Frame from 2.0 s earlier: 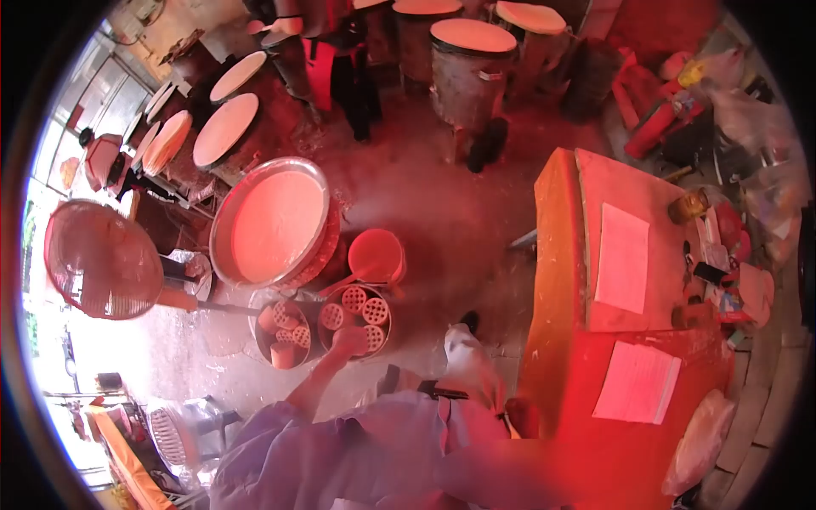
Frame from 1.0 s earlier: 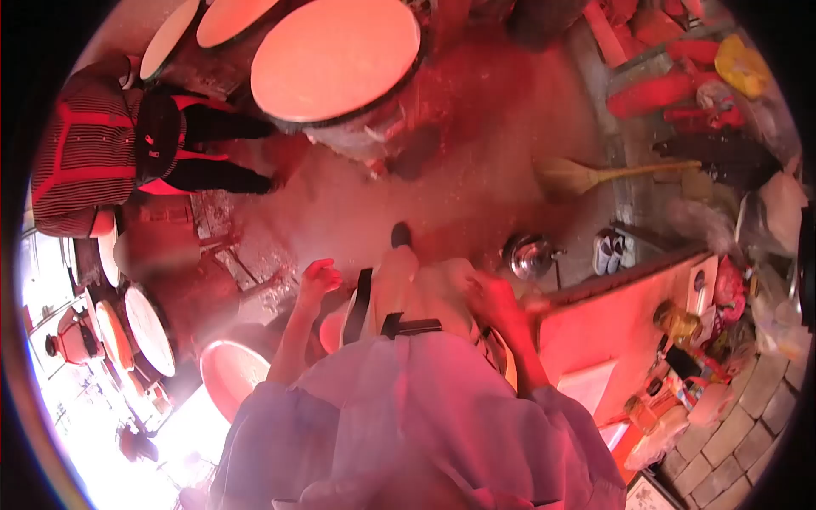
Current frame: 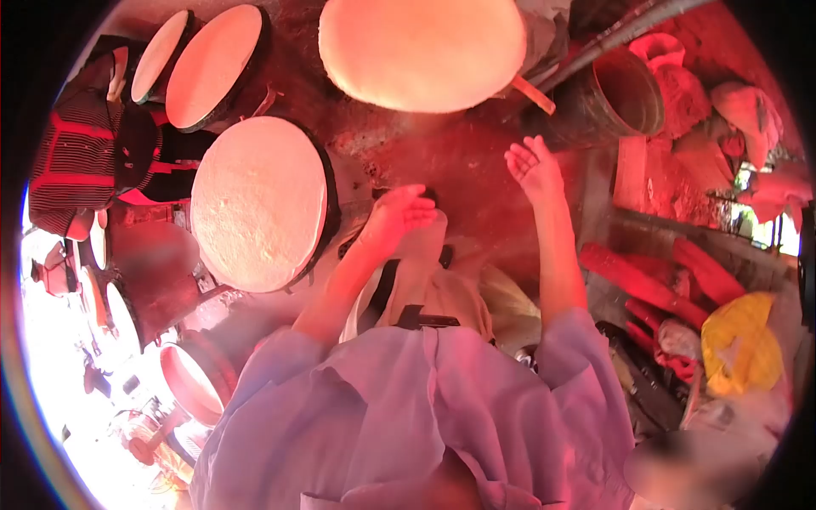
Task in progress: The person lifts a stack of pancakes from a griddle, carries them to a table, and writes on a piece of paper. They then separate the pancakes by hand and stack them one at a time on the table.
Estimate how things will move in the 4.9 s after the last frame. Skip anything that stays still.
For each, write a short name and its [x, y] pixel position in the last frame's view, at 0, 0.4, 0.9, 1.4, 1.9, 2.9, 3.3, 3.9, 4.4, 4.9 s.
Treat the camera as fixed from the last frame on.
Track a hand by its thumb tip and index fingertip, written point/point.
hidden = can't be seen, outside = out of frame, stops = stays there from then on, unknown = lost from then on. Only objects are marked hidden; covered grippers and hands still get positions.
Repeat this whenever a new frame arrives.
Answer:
stack of thin round pancakes: [422, 46] [422, 46] [427, 36] [417, 21] [411, 28] [403, 99] [289, 342] [285, 449] [299, 486] [282, 503]
left hand: [411, 190]/[424, 190] [404, 111]/[432, 116] [375, 76]/[413, 65] [346, 53]/[396, 33] [323, 70]/[348, 42] [257, 202]/[298, 157] [290, 443]/[279, 429] [320, 494]/[309, 485] outside/[323, 509] outside
right hand: [539, 138]/[524, 142] [545, 72]/[536, 72] [554, 46]/[539, 52] [540, 20]/[495, 19] outside [505, 51]/[483, 53] [282, 301]/[274, 281] [247, 440]/[250, 438] [266, 486]/[270, 484] [257, 501]/[260, 499]

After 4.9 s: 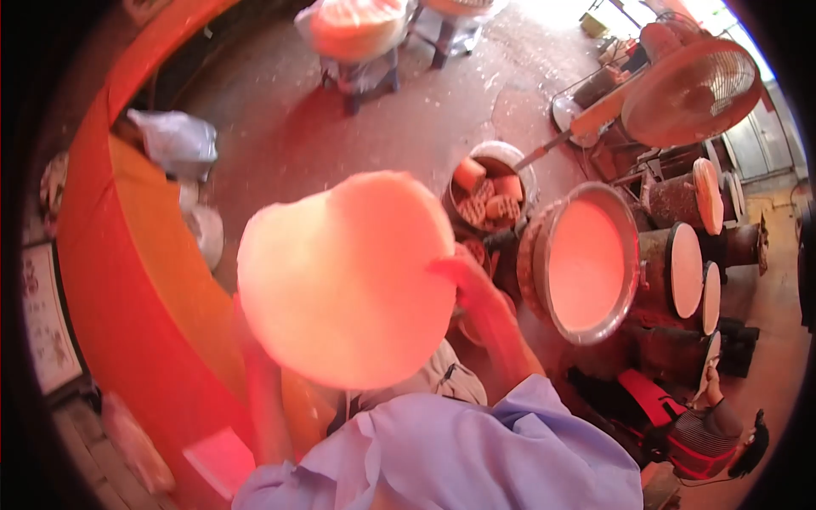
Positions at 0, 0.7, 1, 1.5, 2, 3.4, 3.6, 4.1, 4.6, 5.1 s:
stack of thin round pancakes: [347, 280] [384, 29] outside [538, 2] [618, 50] [725, 175] [712, 191] stops
flat wooden pancake stick: hidden hidden hidden hidden [687, 194] [687, 194] [687, 194] [690, 195] [709, 193] hidden
left hand: [237, 297]/[256, 278] [309, 14]/[327, 16] outside outside [610, 22]/[616, 31] [732, 148]/[735, 154] [720, 164]/[719, 170] [697, 157]/[694, 161] [710, 154]/[708, 172] [717, 157]/[713, 173]
right hand: [430, 266]/[415, 251] [444, 18]/[438, 20] outside [573, 13]/[569, 16] [640, 58]/[639, 67] [740, 199]/[737, 201] [725, 220]/[722, 223] [695, 187]/[692, 193] [712, 186]/[709, 189] [708, 211]/[701, 200]

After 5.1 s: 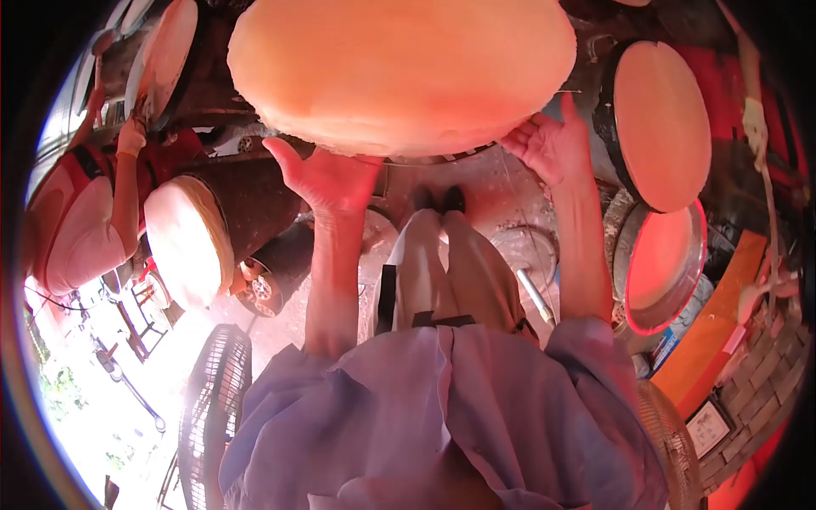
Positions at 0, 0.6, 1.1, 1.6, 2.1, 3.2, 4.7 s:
stack of thin round pancakes: [403, 61] [398, 53] [404, 39] [412, 30] [407, 49] [405, 327] [244, 452]
stack of thin round pancakes: [403, 87] [393, 81] [401, 67] hidden hidden hidden hidden
left hand: [264, 146]/[330, 91] [248, 126]/[315, 71] [246, 111]/[272, 80] [223, 76]/[262, 39] [243, 39]/[263, 26] [346, 374]/[349, 357] [265, 476]/[262, 467]
right hand: [563, 93]/[510, 107] [562, 101]/[496, 90] [590, 77]/[523, 54] [604, 55]/[530, 41] [592, 42]/[532, 31] [429, 284]/[409, 285] [209, 447]/[220, 447]

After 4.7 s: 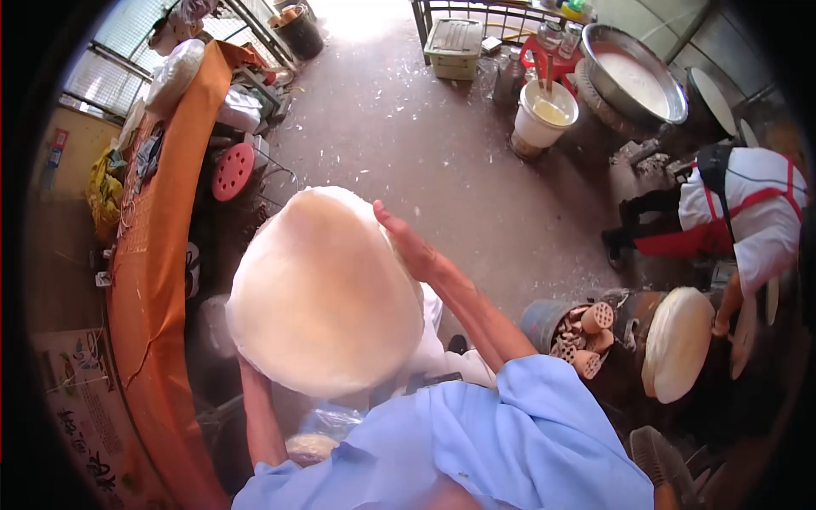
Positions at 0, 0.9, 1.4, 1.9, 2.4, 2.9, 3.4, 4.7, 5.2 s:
stack of thin round pancakes: [325, 292] outside outside outside outside outside outside outside outside
left hand: [239, 327]/[257, 308] outside outside outside [362, 6]/[369, 17] outside outside outside outside
right hand: [381, 203]/[350, 221] outside outside outside [485, 6]/[480, 20] outside outside outside outside

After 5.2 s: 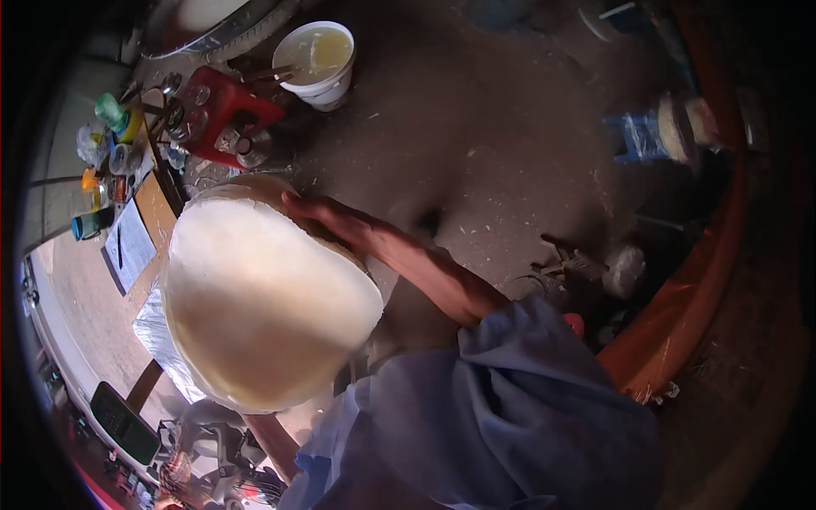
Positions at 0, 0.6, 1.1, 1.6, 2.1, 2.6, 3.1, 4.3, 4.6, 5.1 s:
stack of thin round pancakes: [270, 298] [596, 118] [673, 82] [693, 58] [708, 59] [718, 69] [727, 89] [745, 133] stops
left hand: [213, 336]/[224, 310] [539, 49]/[548, 58] [664, 27]/[667, 39] [683, 21]/[685, 27] [706, 34]/[708, 40] [715, 49]/[715, 51] [728, 72]/[727, 74] [729, 98]/[727, 100] [715, 72]/[714, 74] [701, 35]/[699, 35]
right hand: [285, 195]/[273, 227] [668, 135]/[643, 121] [712, 123]/[701, 108] [721, 86]/[711, 76] [730, 86]/[724, 78] [736, 91]/[732, 85] [742, 108]/[739, 104] [744, 122]/[744, 124] [727, 87]/[729, 88] [723, 80]/[724, 82]

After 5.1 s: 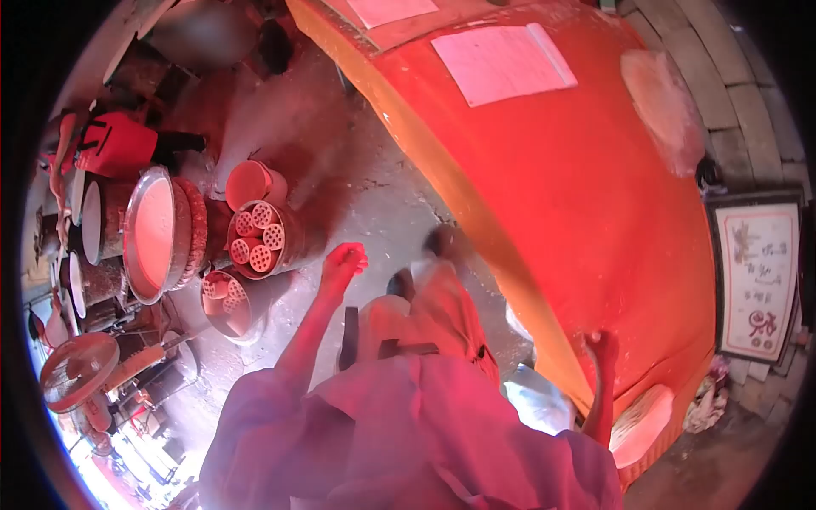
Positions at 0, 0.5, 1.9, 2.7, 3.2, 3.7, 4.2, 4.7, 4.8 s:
white pen: hidden [473, 18] outside outside outside outside outside hidden hidden
left hand: [358, 251]/[362, 247] [347, 119]/[341, 114] [390, 22]/[386, 14] [389, 23]/[387, 16] [389, 24]/[387, 17] [389, 23]/[387, 15] [395, 24]/[393, 16] [411, 59]/[413, 45] [446, 131]/[452, 117]
right hand: [589, 332]/[597, 331] [497, 26]/[498, 23] outside outside outside outside [473, 19]/[484, 7] [450, 321]/[460, 313] [456, 343]/[466, 335]

